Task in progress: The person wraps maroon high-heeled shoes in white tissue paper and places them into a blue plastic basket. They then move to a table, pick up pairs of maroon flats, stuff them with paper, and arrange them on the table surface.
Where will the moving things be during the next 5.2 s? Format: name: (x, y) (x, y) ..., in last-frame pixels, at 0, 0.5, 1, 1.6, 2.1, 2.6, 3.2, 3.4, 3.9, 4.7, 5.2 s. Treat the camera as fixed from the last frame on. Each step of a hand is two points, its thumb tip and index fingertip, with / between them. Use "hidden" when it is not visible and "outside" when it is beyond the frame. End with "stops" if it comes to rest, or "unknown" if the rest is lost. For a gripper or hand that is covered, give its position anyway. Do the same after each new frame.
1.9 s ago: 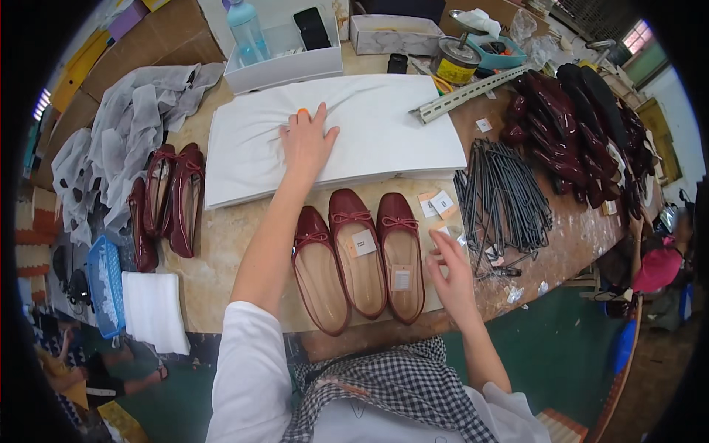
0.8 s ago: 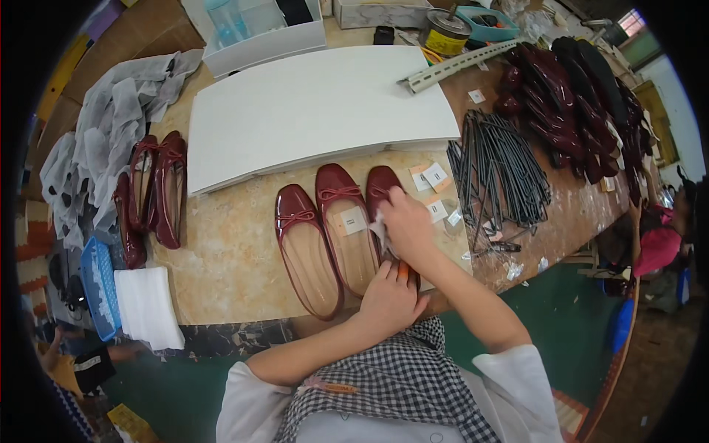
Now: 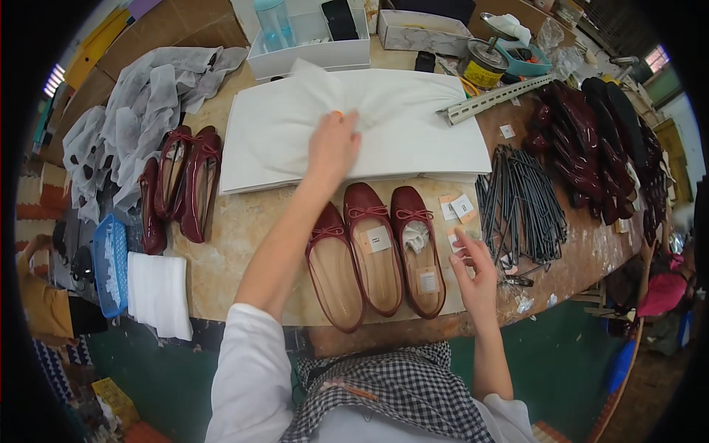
maroon flat shoe: (333, 271) (333, 271) (333, 271) (333, 271) (333, 271) (333, 271) (332, 256) (329, 252) (333, 256) (346, 255) (313, 225)
white tissue paper sheet: (338, 120) (378, 267) (369, 231) (365, 225) stops
white tissue paper sheet: hidden (346, 130) (346, 130) (346, 130) (417, 265) (356, 241) (328, 245) (326, 239) (333, 250) (350, 223) (309, 202)
dark plastic shoe stick: hidden hidden hidden hidden hidden hidden hidden hidden hidden (490, 211) (365, 232)
left hand: (363, 142)/(358, 127) (385, 256)/(378, 228) (413, 301)/(397, 273) (375, 161)/(356, 140) (420, 323)/(423, 306) (337, 271)/(340, 255) (374, 318)/(366, 317) (346, 308)/(341, 296) (313, 292)/(367, 263) (322, 271)/(337, 261) (287, 256)/(305, 230)
right hand: (452, 261)/(462, 229) (400, 287)/(402, 238) (379, 237)/(375, 223) (398, 241)/(400, 207) (448, 249)/(432, 230) (359, 256)/(353, 230) (333, 240)/(335, 207) (331, 243)/(335, 207) (359, 329)/(333, 302) (497, 231)/(506, 222) (394, 277)/(391, 248)

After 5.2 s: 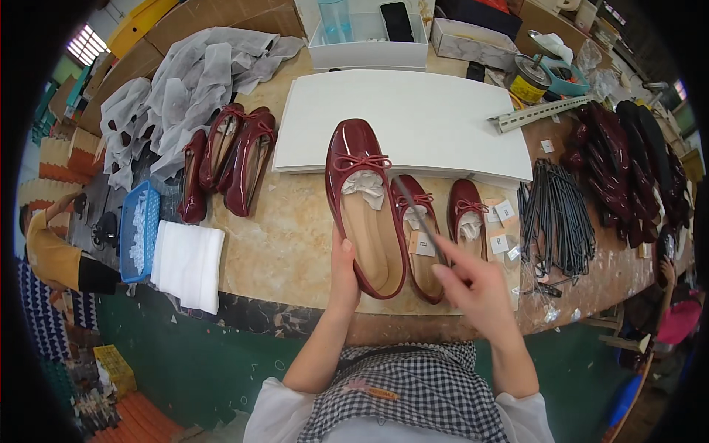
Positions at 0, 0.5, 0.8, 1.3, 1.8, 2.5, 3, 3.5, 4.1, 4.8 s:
maroon flat shoe: (366, 210) (370, 224) (356, 243) (311, 242) (311, 242) (311, 242) (311, 242) (311, 242) (304, 234) (214, 139)
maroon flat shoe: (420, 238) (420, 238) (420, 238) (404, 248) (379, 219) (362, 230) (347, 248) (347, 248) (356, 236) (225, 149)
maroon flat shoe: (469, 229) (469, 229) (469, 229) (469, 229) (469, 229) (469, 229) (439, 250) (409, 231) (381, 269) (245, 160)
white tissue paper sheet: (470, 225) (470, 225) (470, 225) (470, 225) (470, 225) (470, 225) (441, 225) (410, 212) hidden hidden
white tissue paper sheet: (414, 216) (414, 216) (414, 216) (407, 220) (382, 192) hidden hidden hidden hidden hidden
white tissue paper sheet: (364, 187) (378, 201) (363, 215) hidden hidden hidden hidden hidden hidden hidden
dark plastic shoe stick: (421, 219) (393, 213) (356, 256) (303, 249) (303, 249) (303, 249) (303, 249) (303, 249) hidden hidden
dark plastic shoe stick: hidden hidden hidden (555, 225) (402, 228) (369, 243) (346, 254) (346, 254) hidden hidden
dark plastic shoe stick: hidden hidden hidden hidden hidden (540, 213) (512, 216) (437, 231) (374, 275) hidden
left hand: (338, 237)/(354, 215) (345, 264)/(351, 228) (330, 259)/(346, 251) (374, 251)/(381, 235) (355, 239)/(367, 218) (378, 253)/(361, 220) (413, 255)/(439, 251) (397, 262)/(397, 227) (353, 271)/(343, 241) (193, 130)/(187, 117)
right hand: (445, 265)/(443, 238) (400, 245)/(401, 220) (437, 249)/(437, 235) (548, 232)/(551, 234) (426, 272)/(422, 249) (529, 223)/(532, 223) (510, 254)/(513, 241) (441, 254)/(441, 235) (453, 276)/(448, 252) (606, 245)/(618, 230)

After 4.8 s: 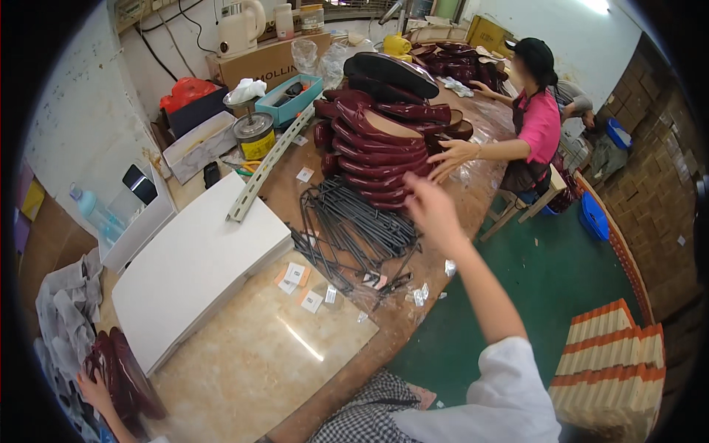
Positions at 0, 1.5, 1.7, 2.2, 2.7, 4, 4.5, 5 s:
maroon flat shoe: (135, 374) (110, 379) stops
maroon flat shoe: hidden (302, 377) (298, 384) (269, 379) (236, 370) stops
maroon flat shoe: hidden (278, 333) (294, 339) (273, 345) (249, 350) stops
white tissue paper sheet: (199, 266) (199, 266) (196, 264) (263, 316) (305, 379) (251, 335) stops
white tissue paper sheet: hidden hidden hidden hidden (170, 286) (170, 286) (168, 285) (277, 351)
left hand: (92, 374)/(81, 366) (186, 288)/(159, 269) (190, 276)/(167, 262) (278, 371)/(272, 362) (269, 364)/(246, 342) (254, 381)/(273, 329) (181, 283)/(162, 266) (306, 394)/(298, 389)
right hand: (407, 202)/(404, 178) (317, 355)/(312, 346) (328, 374)/(317, 355) (290, 330)/(282, 320) (307, 387)/(277, 346) (280, 355)/(265, 362) (297, 339)/(283, 329) (301, 342)/(284, 337)

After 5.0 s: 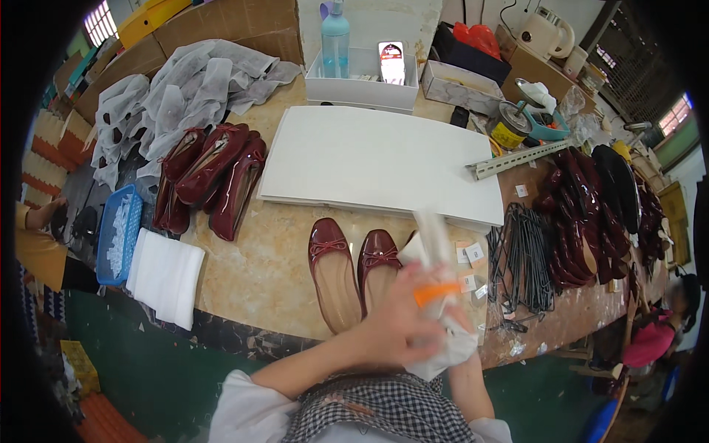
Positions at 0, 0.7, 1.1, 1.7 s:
maroon flat shoe: (378, 275) (379, 285) (378, 282) (383, 292)
white tissue paper sheet: (441, 299) (381, 294) (377, 272) (382, 269)
white tissue paper sheet: (380, 162) (380, 162) (380, 162) (392, 177)
left hand: (439, 350)/(438, 343) (404, 351)/(388, 347) (401, 358)/(384, 348) (404, 226)/(399, 218)
right hand: (447, 306)/(428, 289) (391, 291)/(382, 276) (382, 259)/(390, 232) (441, 301)/(453, 270)

